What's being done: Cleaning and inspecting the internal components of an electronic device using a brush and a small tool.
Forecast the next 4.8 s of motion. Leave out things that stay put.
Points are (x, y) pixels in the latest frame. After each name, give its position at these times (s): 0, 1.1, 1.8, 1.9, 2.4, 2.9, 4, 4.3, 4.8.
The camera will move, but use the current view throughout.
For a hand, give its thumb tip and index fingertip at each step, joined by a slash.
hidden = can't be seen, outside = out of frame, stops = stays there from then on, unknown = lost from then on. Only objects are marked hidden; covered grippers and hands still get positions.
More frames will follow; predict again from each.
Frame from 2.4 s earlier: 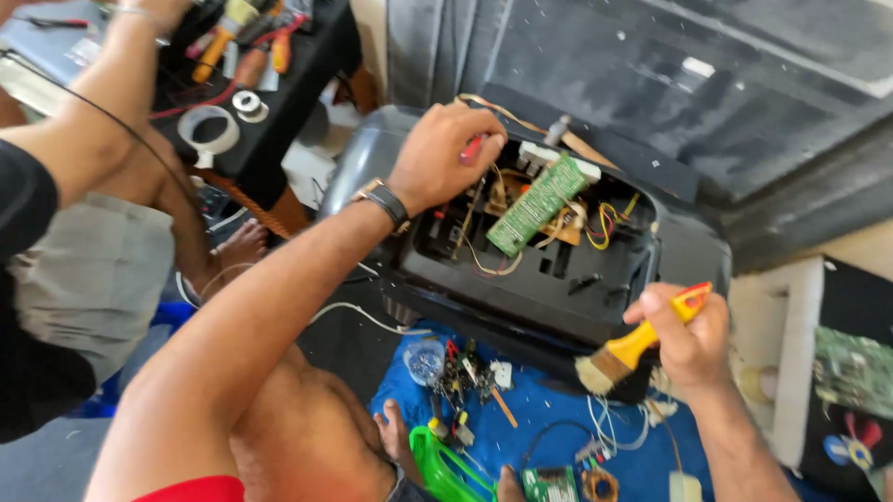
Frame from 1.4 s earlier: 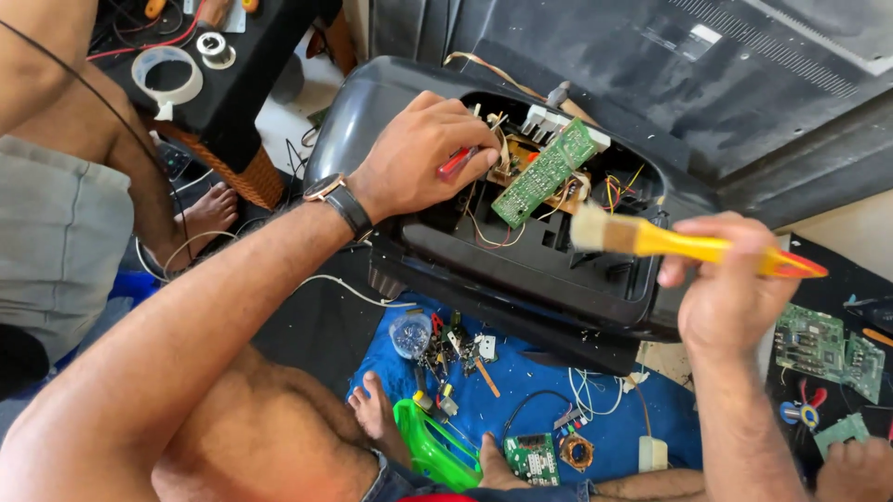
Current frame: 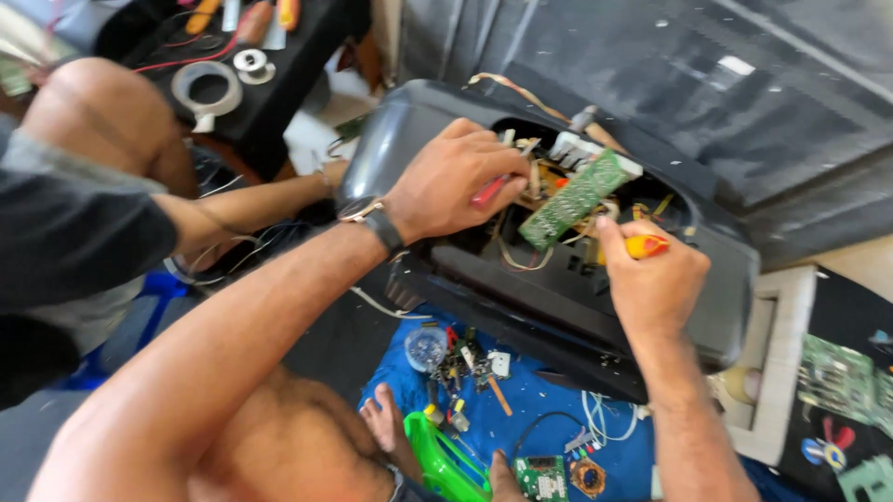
yellow-handled paintbrush: (632, 248) (643, 258) (651, 230) (699, 228) (623, 257) (619, 262) (641, 257) (675, 249) (753, 248)
small red-handled screwdriver: (491, 190) (489, 191) (491, 192) (490, 192) (488, 195) (485, 193) (483, 195) (484, 196) (470, 198)
left hand: (523, 183)/(517, 179) (525, 185)/(521, 182) (522, 185)/(520, 184) (520, 187)/(517, 186) (519, 190)/(515, 186) (515, 189)/(508, 186) (516, 192)/(509, 187) (514, 195)/(508, 190) (505, 195)/(511, 187)
right hand: (607, 225)/(619, 244) (627, 232)/(637, 257) (622, 224)/(635, 241) (684, 200)/(684, 225) (597, 242)/(610, 261) (592, 247)/(611, 269) (635, 232)/(641, 257) (671, 220)/(681, 247) (752, 227)/(753, 222)

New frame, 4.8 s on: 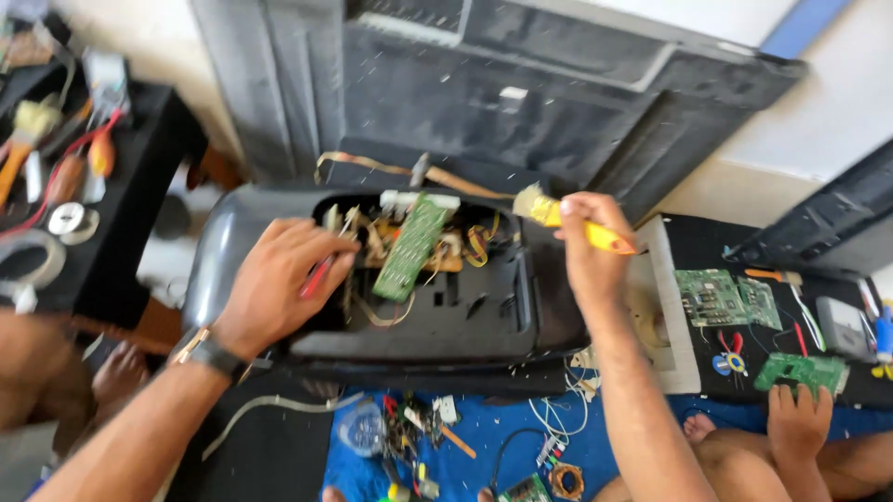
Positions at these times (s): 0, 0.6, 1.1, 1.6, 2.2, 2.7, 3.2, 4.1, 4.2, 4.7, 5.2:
yellow-handled paintbrush: (572, 222) (552, 215) (534, 237) (533, 250) (544, 224) (552, 230) (549, 227) (550, 252) (536, 255) (518, 278) (514, 335)
small red-handled screwdriver: (320, 275) (305, 272) (296, 264) (325, 248) (323, 246) (321, 238) (316, 243) (320, 274) (318, 275) (321, 296) (450, 328)
open black electronic device with circuit boards: (391, 286) (391, 286) (391, 286) (391, 286) (391, 286) (386, 286) (385, 283) (408, 294) (404, 291) (395, 294) (397, 287)
left hand: (351, 260)/(354, 251) (334, 261)/(339, 246) (332, 262)/(337, 247) (351, 243)/(356, 219) (357, 240)/(360, 224) (351, 225)/(358, 271) (352, 226)/(363, 268) (329, 250)/(352, 276) (323, 247)/(348, 276) (363, 278)/(373, 293) (479, 346)/(466, 325)
right hand: (564, 206)/(564, 202) (538, 214)/(550, 192) (527, 224)/(531, 197) (531, 240)/(529, 226) (530, 215)/(530, 211) (534, 220)/(532, 212) (535, 216)/(533, 210) (537, 238)/(516, 232) (518, 241)/(505, 243) (514, 253)/(485, 263) (495, 335)/(455, 276)

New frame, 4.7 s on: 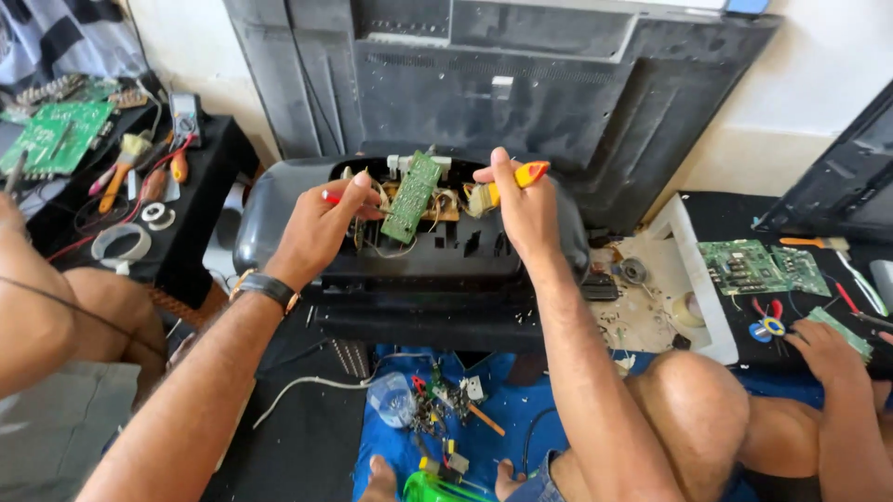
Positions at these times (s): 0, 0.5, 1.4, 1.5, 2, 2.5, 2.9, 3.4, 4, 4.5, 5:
yellow-handled paintbrush: (505, 184) (483, 194) (458, 203) (473, 196) (501, 180) (514, 185) (511, 189) (507, 194) (506, 200) (497, 217) (498, 225)
small red-handled screwdriver: (336, 198) (444, 222) (439, 209) (468, 213) (385, 155) (367, 170) (374, 169) (378, 165) (377, 170) (378, 173) (381, 179)
left hand: (367, 178)/(381, 204) (468, 233)/(460, 225) (468, 202)/(469, 197) (482, 220)/(482, 201) (414, 153)/(432, 144) (388, 156)/(405, 166) (396, 155)/(409, 171) (398, 152)/(412, 163) (395, 156)/(407, 170) (391, 162)/(401, 168) (392, 168)/(403, 173)
right hand: (496, 157)/(477, 177) (458, 177)/(433, 154) (484, 210)/(485, 176) (470, 207)/(484, 145) (487, 170)/(499, 172) (502, 170)/(511, 177) (497, 181)/(507, 185) (502, 187)/(503, 189) (503, 180)/(511, 192) (487, 201)/(498, 212) (487, 210)/(498, 223)

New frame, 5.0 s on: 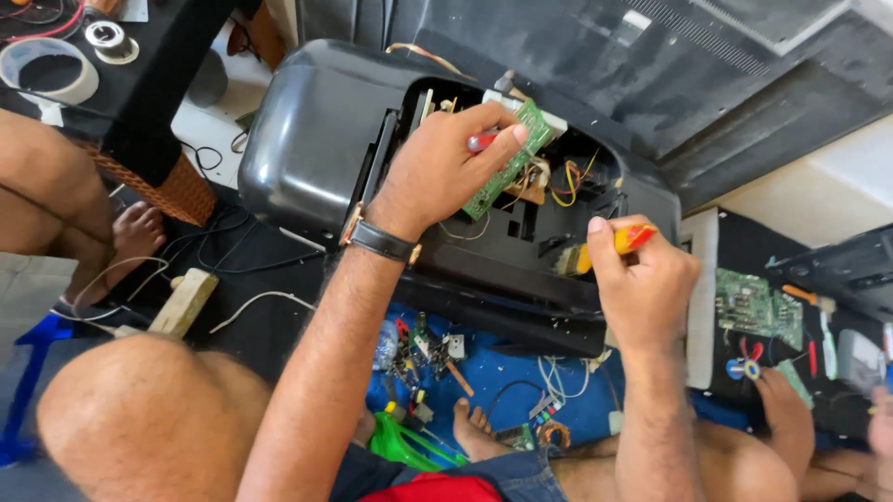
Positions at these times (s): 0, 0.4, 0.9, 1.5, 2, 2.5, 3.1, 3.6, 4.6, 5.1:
yellow-handled paintbrush: (606, 247) (659, 236) (635, 255) (629, 262) (639, 251) (606, 244) (620, 255) (585, 248) (642, 209) (627, 204)
small red-handled screwdriver: (487, 141) (492, 144) (499, 150) (472, 150) (480, 153) (489, 150) (488, 156) (484, 156) (492, 161) (489, 161)
left hand: (515, 136)/(518, 143) (524, 143)/(519, 138) (535, 150)/(535, 136) (510, 148)/(519, 138) (514, 151)/(524, 136) (516, 150)/(524, 133) (513, 156)/(513, 142) (508, 156)/(512, 142) (515, 159)/(522, 142) (510, 157)/(521, 140)
right hand: (599, 223)/(605, 243) (653, 222)/(672, 219) (644, 233)/(627, 230) (621, 231)/(610, 265) (628, 226)/(615, 254) (590, 225)/(581, 241) (612, 229)/(616, 253) (568, 223)/(580, 257) (627, 199)/(632, 192) (612, 192)/(609, 201)

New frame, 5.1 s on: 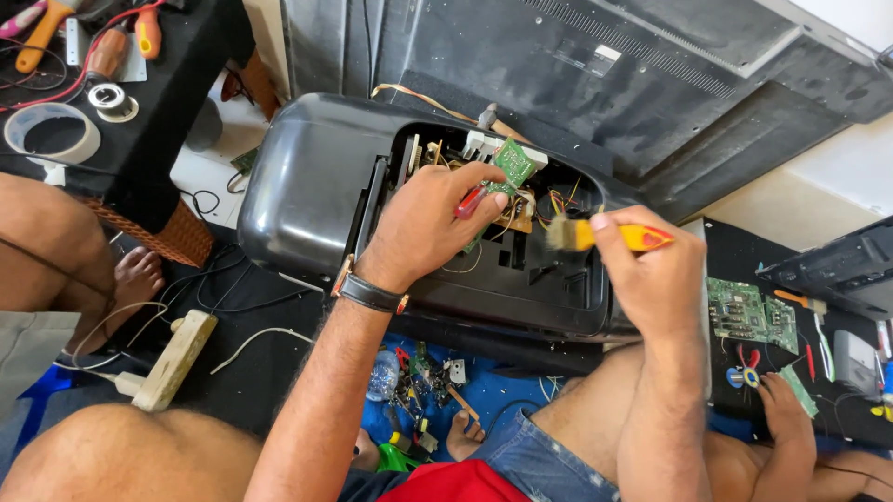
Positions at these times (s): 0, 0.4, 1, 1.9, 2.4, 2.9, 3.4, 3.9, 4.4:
yellow-handled paintbrush: (608, 237) (611, 272) (621, 287) (563, 247) (559, 269) (566, 264) (594, 234) (592, 256) (590, 260)
left hand: (494, 196)/(504, 179) (495, 198)/(504, 181) (496, 204)/(495, 183) (513, 205)/(516, 182) (508, 206)/(510, 183) stops
right hand: (593, 225)/(590, 234) (604, 244)/(596, 272) (622, 259)/(606, 277) (561, 231)/(545, 244) (554, 245)/(547, 273) (562, 230)/(559, 250) (574, 211)/(582, 239) (591, 236)/(580, 247) (587, 235)/(579, 247)

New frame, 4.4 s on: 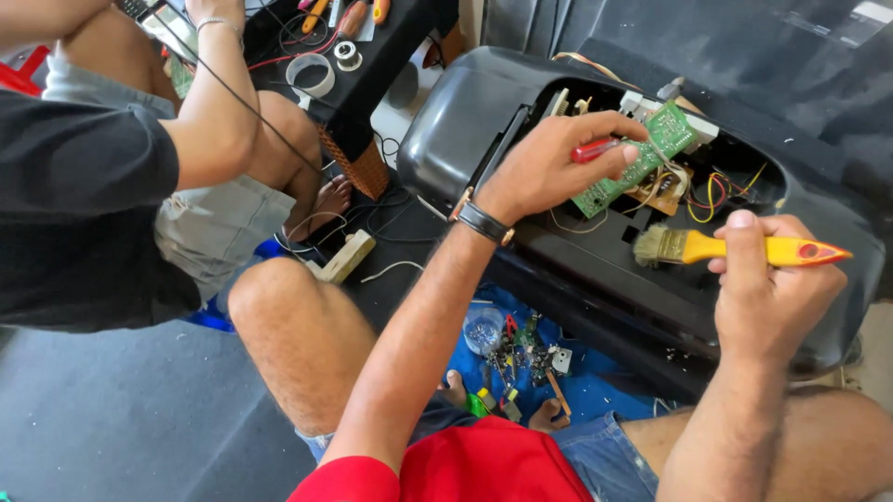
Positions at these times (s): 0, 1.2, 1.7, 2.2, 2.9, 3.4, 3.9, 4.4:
small red-handled screwdriver: (600, 148) (601, 150) (590, 147) (600, 146) (600, 154) (604, 160) (602, 165) (544, 108)
open black electronic device with circuit boards: (621, 198) (621, 198) (621, 198) (599, 192) (592, 173) (608, 167) (609, 169) (638, 175)
left hand: (629, 155)/(638, 141) (638, 156)/(642, 142) (627, 150)/(613, 158) (629, 151)/(611, 144) (628, 157)/(639, 126) (631, 159)/(644, 128) (629, 166)/(646, 134) (583, 100)/(610, 94)
right hand: (739, 219)/(725, 233) (745, 220)/(733, 236) (756, 213)/(743, 229) (753, 220)/(745, 236) (746, 238)/(739, 244) (744, 241)/(730, 247) (734, 242)/(718, 250) (726, 230)/(710, 249)

